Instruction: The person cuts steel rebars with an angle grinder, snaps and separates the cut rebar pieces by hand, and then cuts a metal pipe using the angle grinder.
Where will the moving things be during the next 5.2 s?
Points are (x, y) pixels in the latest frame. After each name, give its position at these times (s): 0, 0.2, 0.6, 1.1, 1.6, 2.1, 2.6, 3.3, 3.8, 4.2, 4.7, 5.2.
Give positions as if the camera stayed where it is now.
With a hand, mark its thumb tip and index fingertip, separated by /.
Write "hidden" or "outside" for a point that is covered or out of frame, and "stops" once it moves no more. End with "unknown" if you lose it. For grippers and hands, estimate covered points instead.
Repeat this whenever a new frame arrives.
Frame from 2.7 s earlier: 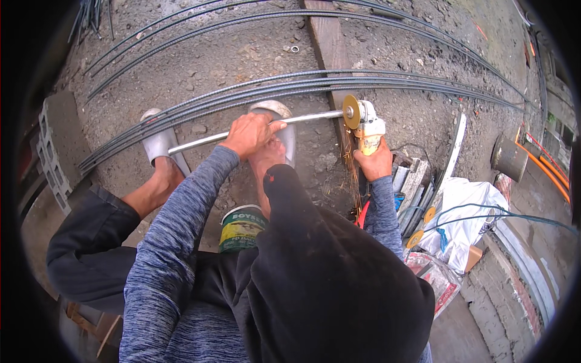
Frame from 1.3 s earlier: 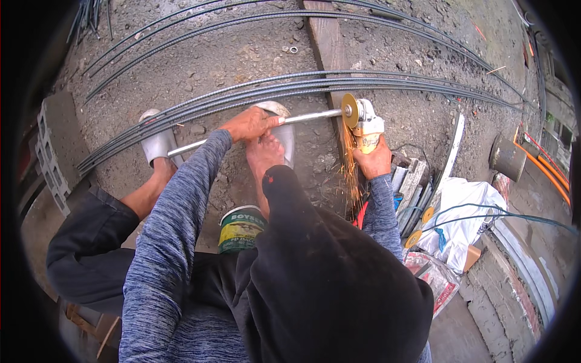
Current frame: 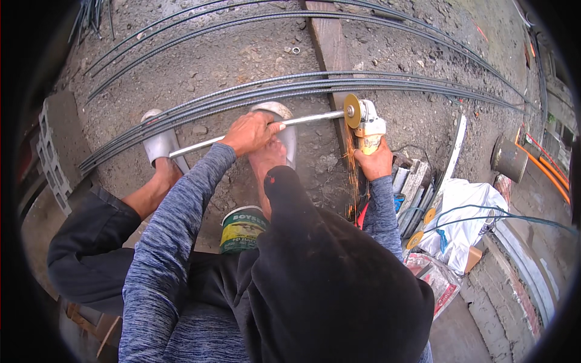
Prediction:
left hand: (282, 126)/(273, 126) (282, 127)/(273, 127) (284, 125)/(270, 132) stops

